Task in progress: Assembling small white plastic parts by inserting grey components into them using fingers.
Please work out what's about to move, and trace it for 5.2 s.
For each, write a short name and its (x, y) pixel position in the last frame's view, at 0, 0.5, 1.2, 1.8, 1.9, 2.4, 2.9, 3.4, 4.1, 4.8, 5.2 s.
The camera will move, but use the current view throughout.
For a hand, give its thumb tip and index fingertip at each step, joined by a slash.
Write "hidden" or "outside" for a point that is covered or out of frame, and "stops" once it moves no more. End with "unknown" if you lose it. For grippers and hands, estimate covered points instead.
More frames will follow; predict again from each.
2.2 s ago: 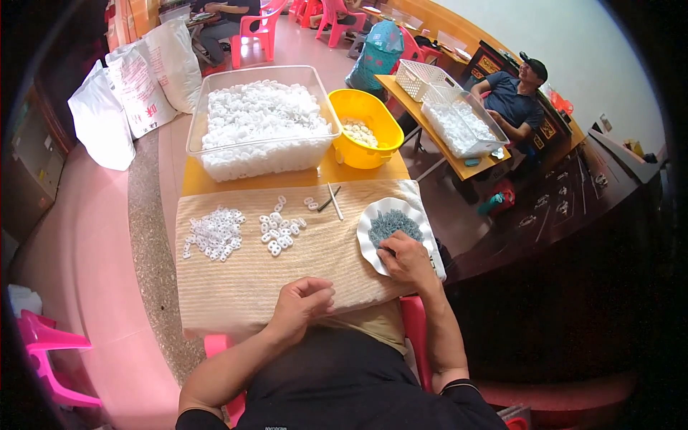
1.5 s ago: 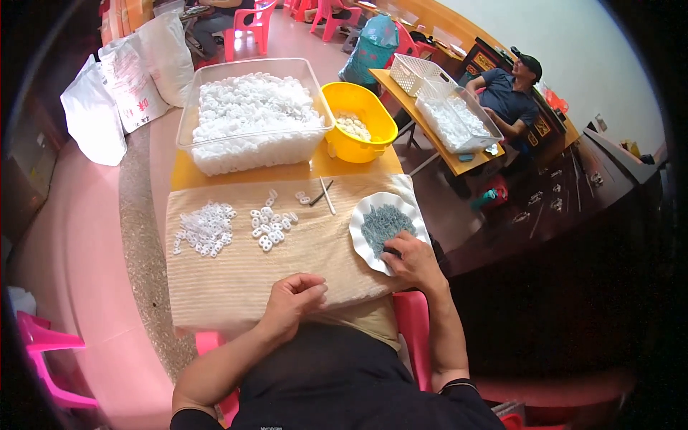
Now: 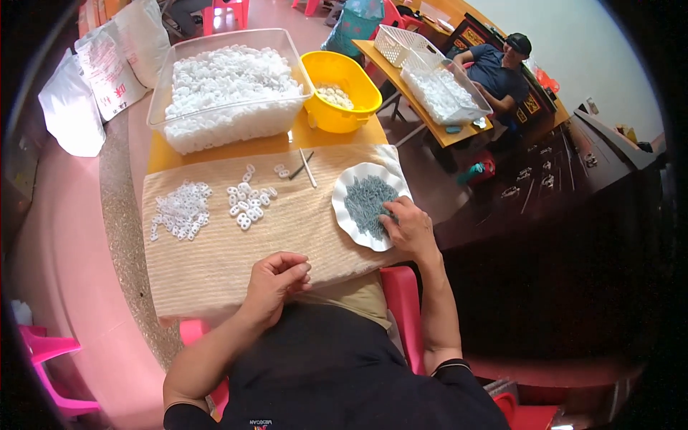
left hand: (305, 267)/(305, 262) (305, 267)/(305, 263) (305, 266)/(304, 263) (306, 268)/(306, 263) (306, 268)/(306, 263) (306, 266)/(306, 263) (306, 266)/(309, 263) (312, 269)/(317, 273) (310, 268)/(316, 273) (305, 264)/(312, 269) (301, 261)/(309, 263)
right hand: (386, 216)/(388, 208) (383, 217)/(386, 216) (383, 219)/(385, 217) (382, 220)/(384, 216) (382, 219)/(384, 216) (384, 215)/(387, 213) (381, 215)/(383, 215) (329, 272)/(330, 267) (323, 274)/(325, 268) (317, 270)/(316, 262) (317, 261)/(316, 255)

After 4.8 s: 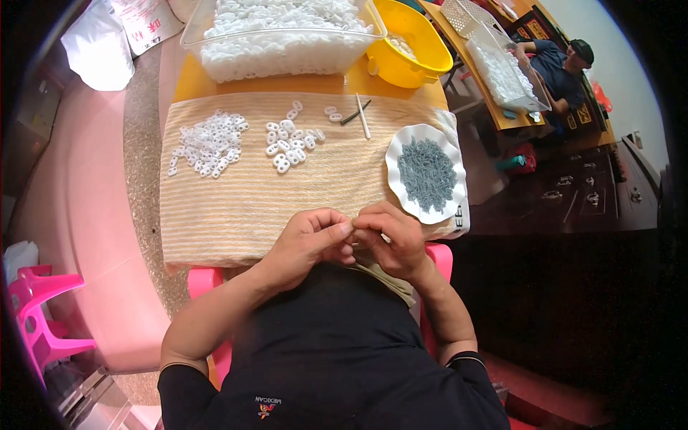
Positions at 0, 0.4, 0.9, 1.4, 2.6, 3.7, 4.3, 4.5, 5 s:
left hand: (347, 224)/(352, 230) (343, 219)/(351, 222) (339, 216)/(345, 209) (340, 218)/(346, 209) (340, 218)/(344, 211) (344, 218)/(349, 213) (339, 216)/(344, 209) (341, 215)/(343, 208) (335, 211)/(337, 204)
right hand: (358, 232)/(359, 223) (360, 221)/(359, 214) (364, 211)/(360, 211) (356, 217)/(355, 214) (353, 218)/(351, 218) (352, 214)/(351, 221) (356, 210)/(348, 212) (357, 213)/(349, 207) (359, 194)/(354, 187)

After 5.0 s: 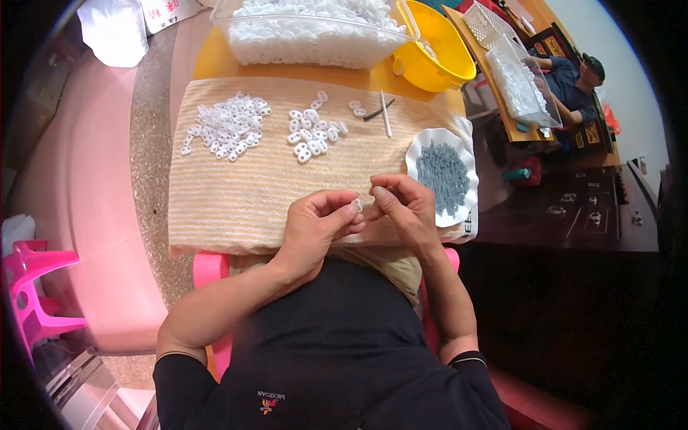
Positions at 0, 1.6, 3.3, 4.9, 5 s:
small white plastic insert: (358, 204) (345, 192) (350, 198) hidden hidden
left hand: (354, 206)/(356, 199) (339, 194)/(341, 186) (345, 201)/(347, 192) unknown
right hand: (378, 191)/(372, 184) (361, 185)/(357, 168) unknown

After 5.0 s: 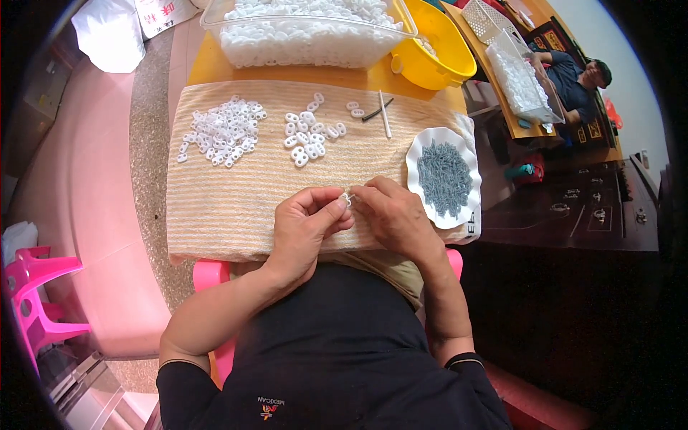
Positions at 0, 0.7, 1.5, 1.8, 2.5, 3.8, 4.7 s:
white oval two-hole plastic shell: hidden (363, 194) (362, 196) (362, 197) (358, 202) (364, 211) hidden
right hand: (365, 205)/(361, 191) (367, 201)/(361, 184) (367, 203)/(357, 187) (366, 203)/(357, 188) (363, 209)/(353, 194) (367, 216)/(357, 201) (409, 156)/(409, 152)

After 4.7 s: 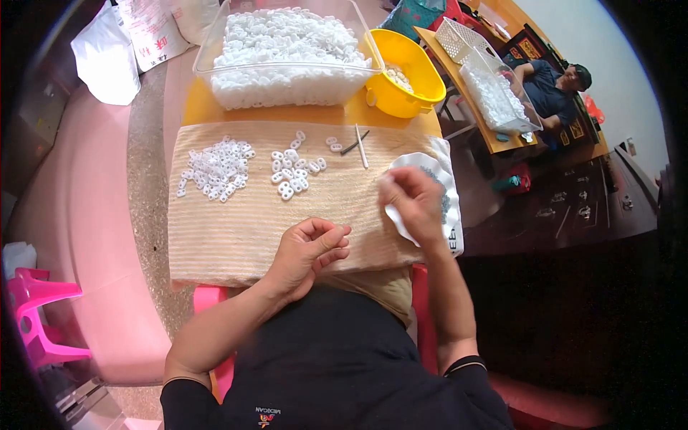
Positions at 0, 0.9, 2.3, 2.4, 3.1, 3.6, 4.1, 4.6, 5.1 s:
small white plastic insert: hidden hidden (331, 197) (331, 211) (339, 229) (341, 233) (343, 237) (346, 240) (348, 243)
left hand: (338, 230)/(337, 232) (343, 236)/(344, 236) (326, 221)/(329, 219) (322, 219)/(326, 219) (333, 229)/(335, 231) (337, 234)/(337, 234) (340, 240)/(341, 233) (341, 242)/(342, 236) (344, 244)/(345, 237)
right hand: (384, 182)/(384, 179) (323, 174)/(324, 165) (336, 200)/(337, 201) (338, 212)/(337, 213) (345, 229)/(334, 224) (347, 230)/(337, 232) (409, 211)/(413, 204) (409, 210)/(409, 207) (411, 206)/(415, 207)

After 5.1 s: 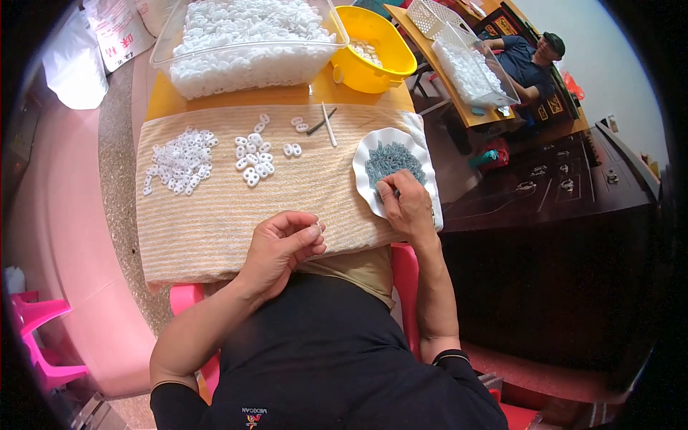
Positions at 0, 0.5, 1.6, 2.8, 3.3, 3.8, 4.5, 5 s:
small white plastic insert: (319, 227) (320, 227) (411, 412) hidden (335, 219) (326, 214) stops
left hand: (314, 229)/(316, 222) (316, 232)/(316, 224) (400, 417)/(437, 426) (338, 224)/(345, 227) (327, 218)/(334, 214) (321, 216)/(323, 210) stops
right hand: (384, 184)/(388, 184) (388, 182)/(389, 184) (401, 178)/(398, 184) (350, 223)/(348, 218) (345, 211)/(341, 211) (336, 213)/(333, 214) stops

